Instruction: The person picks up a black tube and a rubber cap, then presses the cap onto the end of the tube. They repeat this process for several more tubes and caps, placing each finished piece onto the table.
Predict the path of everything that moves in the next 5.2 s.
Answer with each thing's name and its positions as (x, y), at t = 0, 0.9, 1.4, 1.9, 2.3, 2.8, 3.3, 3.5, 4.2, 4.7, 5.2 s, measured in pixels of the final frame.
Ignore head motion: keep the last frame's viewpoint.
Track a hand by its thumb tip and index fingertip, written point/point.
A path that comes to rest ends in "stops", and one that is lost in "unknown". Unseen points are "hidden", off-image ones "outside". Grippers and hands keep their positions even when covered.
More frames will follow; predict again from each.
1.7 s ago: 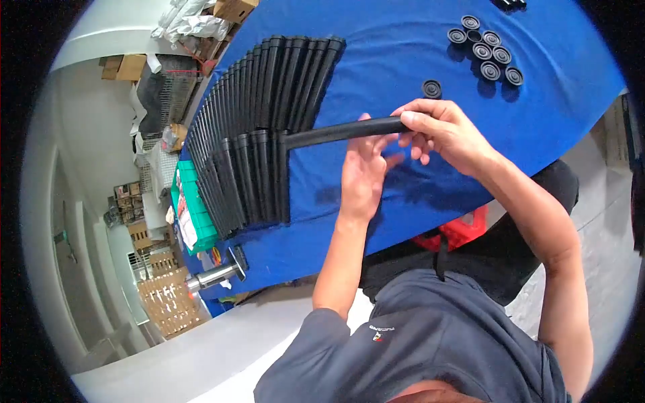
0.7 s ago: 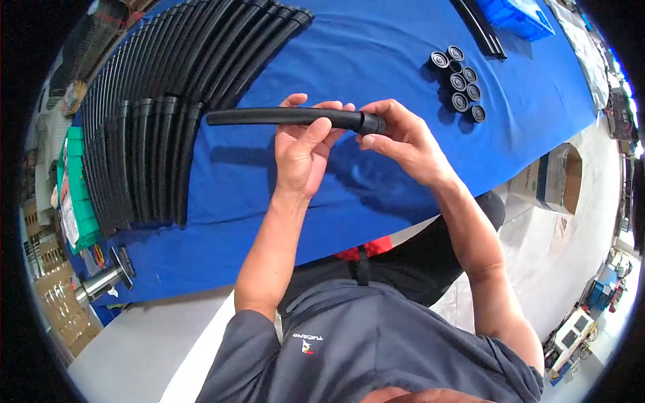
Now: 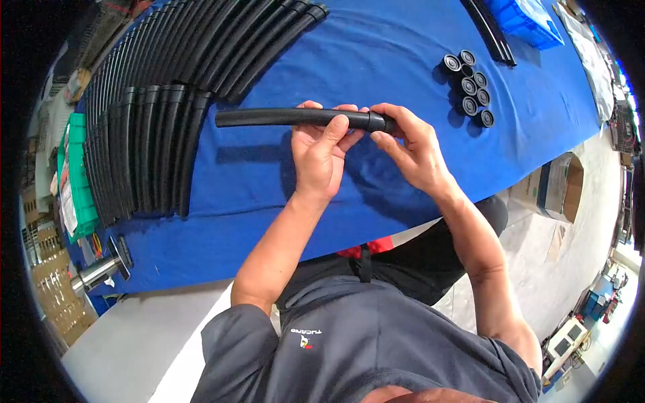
black plastic tube: (297, 116) (322, 117) (328, 119) (328, 116) (329, 116) (330, 117) (331, 117) (333, 115) (341, 99) (340, 96) (343, 95)
black rubber cap: (382, 123) (404, 129) (403, 134) (399, 141) (403, 136) (401, 138) (407, 140) (403, 143) (414, 124) (414, 120) (404, 116)
left hand: (340, 119)/(323, 101) (325, 116)/(323, 102) (327, 123)/(321, 106) (322, 116)/(319, 102) (327, 118)/(321, 101) (326, 118)/(327, 104) (325, 118)/(328, 103) (324, 115)/(327, 101) (333, 101)/(336, 86) (330, 99)/(337, 84) (314, 92)/(323, 77)
right hand: (375, 136)/(374, 110) (381, 139)/(383, 121) (378, 142)/(373, 129) (375, 146)/(376, 124) (378, 143)/(377, 124) (376, 146)/(371, 127) (378, 143)/(373, 125) (378, 143)/(381, 119) (388, 125)/(380, 124) (387, 124)/(380, 116) (385, 118)/(381, 115)

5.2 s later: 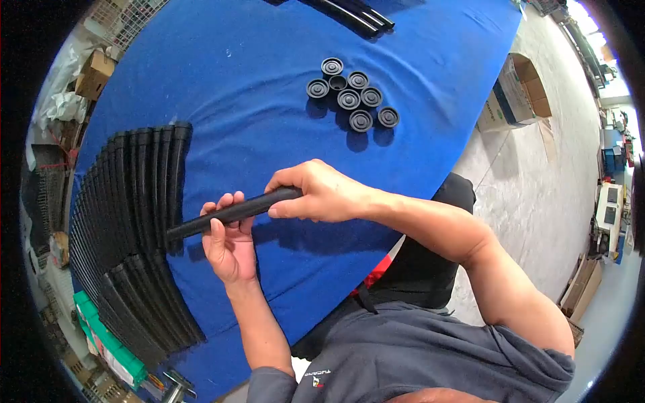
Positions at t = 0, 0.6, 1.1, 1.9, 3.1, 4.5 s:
right hand: (275, 214)/(277, 203) (278, 223)/(279, 212) (279, 220)/(271, 200) (284, 222)/(281, 207) (279, 218)/(274, 200) (286, 223)/(282, 210)

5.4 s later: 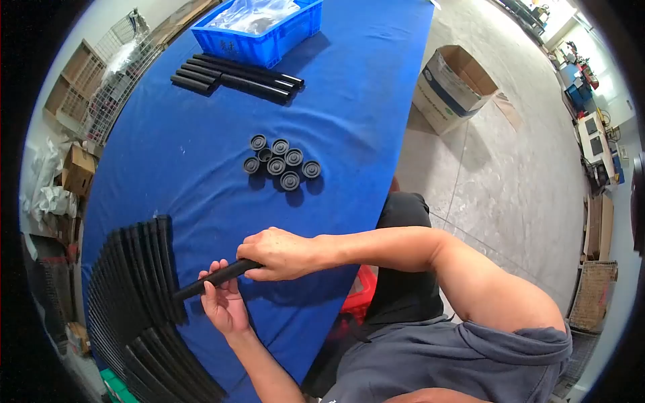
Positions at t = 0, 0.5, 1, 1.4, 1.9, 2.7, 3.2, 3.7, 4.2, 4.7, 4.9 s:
black plastic tube: (216, 278) (216, 278) (216, 278) (216, 277) (216, 278) (217, 277) (235, 298) (236, 335) (186, 357) stops
black rubber cap: hidden hidden hidden hidden hidden (265, 239) (266, 253) (237, 297) (167, 325) stops
right hand: (245, 274)/(245, 259) (250, 275)/(254, 266) (249, 273)/(251, 262) (251, 276)/(258, 269) (249, 276)/(252, 262) (251, 267)/(250, 256) (262, 289)/(256, 274) (261, 309)/(235, 284) (260, 303)/(234, 277) stops

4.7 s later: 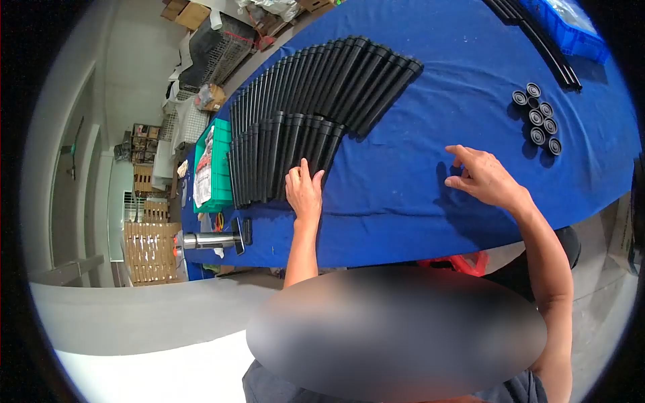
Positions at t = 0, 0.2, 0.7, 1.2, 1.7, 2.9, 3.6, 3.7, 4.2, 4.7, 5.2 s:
bunch of three black tubes: (553, 55) (553, 55) (553, 55) (553, 55) (553, 55) hidden (455, 73) (451, 85) (452, 148) (459, 140) (458, 141)
left hand: (321, 172)/(304, 160) (324, 169)/(305, 157) (465, 91)/(464, 77) (541, 58)/(547, 49) (554, 70)/(583, 77) (537, 66)/(539, 51) (496, 54)/(492, 38) (491, 60)/(486, 44) (475, 104)/(462, 90) (439, 118)/(418, 103) (466, 174)/(445, 126)
right hand: (450, 181)/(450, 151) (449, 182)/(449, 151) (448, 201)/(455, 187) (459, 197)/(457, 195) (450, 201)/(450, 200) (455, 200)/(455, 199) (461, 194)/(458, 192) (473, 177)/(471, 173) (459, 178)/(479, 139) (473, 165)/(492, 132) (475, 158)/(483, 133)

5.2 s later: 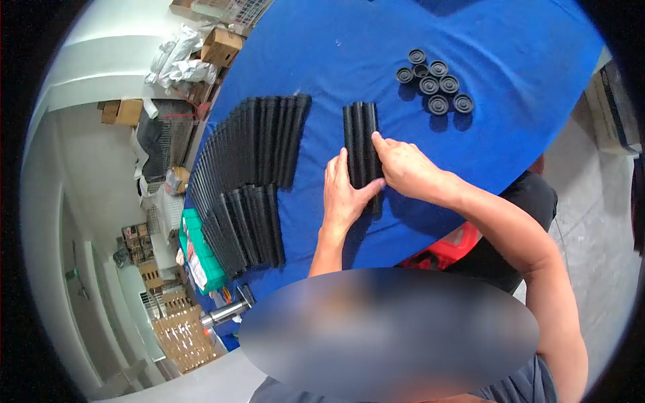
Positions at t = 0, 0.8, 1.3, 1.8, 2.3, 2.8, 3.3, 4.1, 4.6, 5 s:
bunch of three black tubes: (362, 155) (369, 143) (369, 143) (369, 143) (369, 143) (369, 143) (369, 143) (373, 136) (377, 141) (380, 148)
bunch of five black tubes: outside outside outside outside outside outside outside (331, 40) (332, 78) (328, 111)
left hand: (382, 183)/(342, 150) (352, 147)/(339, 134) (343, 140)/(339, 132) (360, 20)/(349, 12) outside outside outside (351, 45)/(331, 21) (360, 87)/(336, 58) (353, 124)/(330, 93)
right hand: (381, 165)/(379, 136) (367, 205)/(379, 197) (368, 229)/(377, 218) (372, 223)/(375, 213) (388, 202)/(393, 192) (391, 193)/(399, 186) (393, 188)/(402, 183) (369, 209)/(360, 177) (358, 208)/(358, 178) (363, 214)/(360, 181)

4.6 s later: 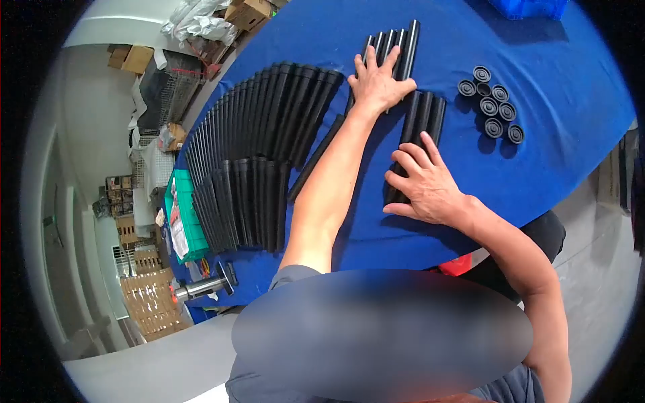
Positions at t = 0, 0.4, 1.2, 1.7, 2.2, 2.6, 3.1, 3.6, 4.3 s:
black plastic tube: (315, 158) (315, 158) (315, 158) (315, 158) (291, 243) (284, 210) (290, 214) stops
black rubber cap: (340, 120) (340, 120) (340, 120) (340, 120) (306, 212) (292, 174) stops
bunch of three black tubes: (417, 144) (419, 152) (416, 153) (410, 155) (410, 155) (410, 155) (415, 156) (422, 134) (433, 120)
bunch of five black tubes: (385, 66) (373, 99) (367, 170) (357, 188) (357, 188) (357, 188) (363, 182) (377, 134) (380, 123)
left hand: (411, 84)/(392, 48) (396, 120)/(379, 82) (386, 245)/(380, 189) (289, 213)/(277, 197) (299, 238)/(295, 226) (294, 206)/(287, 193) (352, 230)/(330, 203) (387, 190)/(380, 148) (383, 176)/(352, 130)
right hand: (388, 209)/(394, 178) (391, 216)/(394, 181) (399, 218)/(393, 170) (398, 214)/(389, 170) (396, 214)/(391, 169) (396, 215)/(390, 171) (397, 229)/(392, 175) (406, 188)/(393, 154) (411, 178)/(406, 134)

